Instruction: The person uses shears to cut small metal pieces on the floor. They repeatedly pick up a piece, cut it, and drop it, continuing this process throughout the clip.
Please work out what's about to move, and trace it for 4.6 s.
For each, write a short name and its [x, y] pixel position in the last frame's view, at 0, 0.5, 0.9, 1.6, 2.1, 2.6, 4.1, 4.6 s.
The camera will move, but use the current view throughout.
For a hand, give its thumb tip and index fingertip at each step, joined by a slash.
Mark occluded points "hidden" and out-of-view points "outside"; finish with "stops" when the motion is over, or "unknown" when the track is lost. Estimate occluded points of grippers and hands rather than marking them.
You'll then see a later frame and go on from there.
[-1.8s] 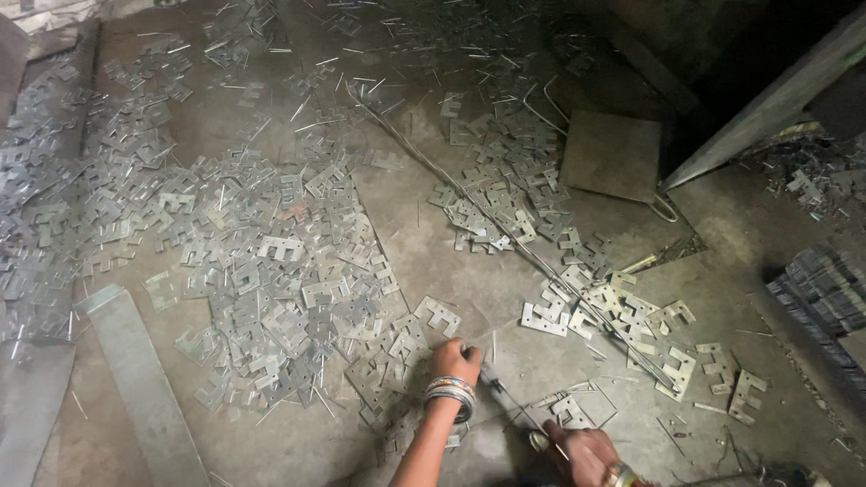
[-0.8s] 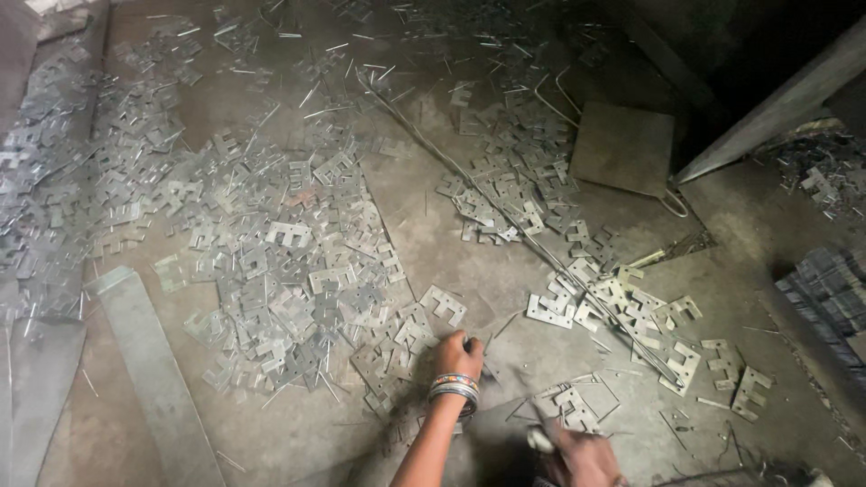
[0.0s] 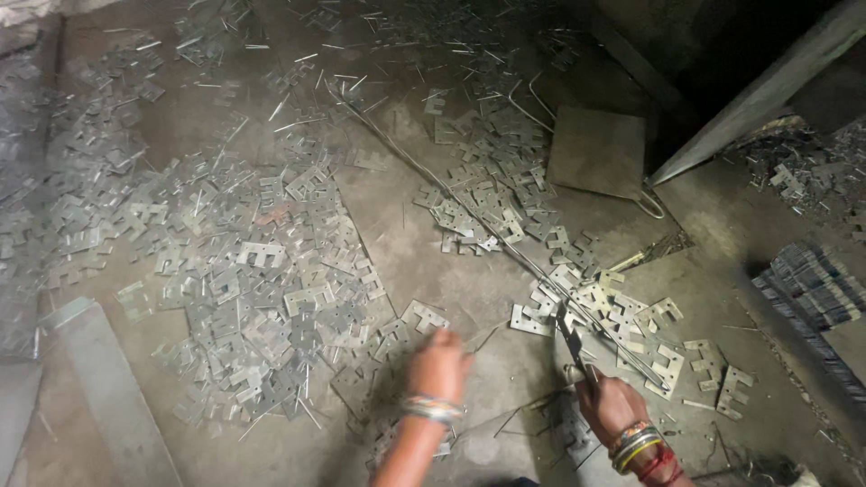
dark notched metal blade tool: [578, 354] [582, 360] [561, 377] [558, 385] [556, 391] [552, 396] [531, 416] [528, 430]
E-shaped metal lamination piece: [532, 319] [532, 319] [498, 371] [495, 367] [510, 376] [500, 398] [465, 374] [465, 372]
left hand: [465, 352]/[455, 343] [508, 337]/[505, 335] [477, 379]/[475, 389] [496, 385]/[459, 374] [498, 408]/[478, 376] [485, 404]/[477, 399] [458, 361]/[454, 369] [459, 360]/[453, 369]
right hand: [579, 390]/[587, 388] [588, 404]/[587, 402] [574, 423]/[575, 406] [562, 433]/[568, 427] [564, 432]/[569, 414] [568, 438]/[571, 411] [546, 461]/[547, 429] [548, 470]/[541, 441]

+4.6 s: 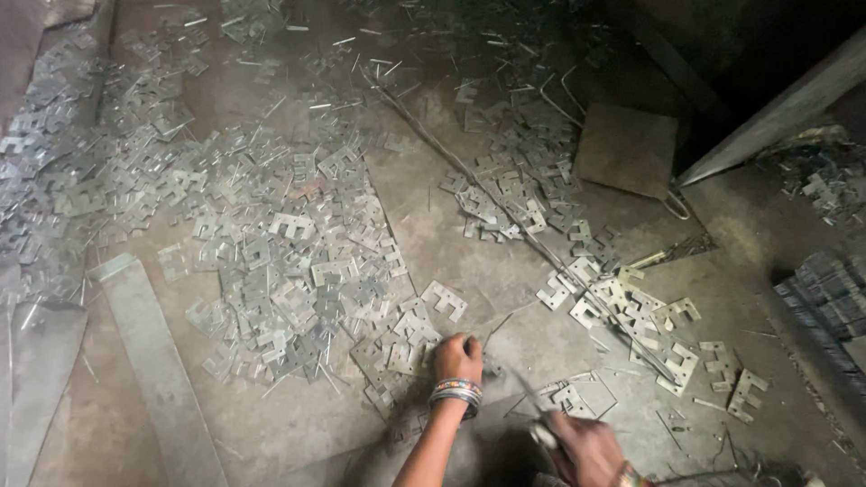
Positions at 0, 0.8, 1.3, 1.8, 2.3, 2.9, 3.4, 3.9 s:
dark notched metal blade tool: [539, 409] [527, 409] [554, 397] [523, 416] [541, 393] [533, 396] [527, 410] [543, 404]
E-shaped metal lamination piece: [478, 356] [479, 358] [478, 352] [476, 353] [474, 349] [469, 355] [470, 377] [474, 372]
left hand: [475, 339]/[469, 347] [474, 337]/[470, 343] [474, 335]/[470, 342] [474, 334]/[469, 339] [471, 331]/[468, 338] [467, 344]/[454, 344] [483, 378]/[471, 372] [487, 374]/[481, 372]
right hand: [556, 447]/[550, 420] [550, 441]/[545, 411] [556, 440]/[553, 408] [554, 444]/[544, 421] [555, 435]/[553, 405] [547, 435]/[550, 418] [543, 453]/[541, 428] [537, 441]/[536, 416]

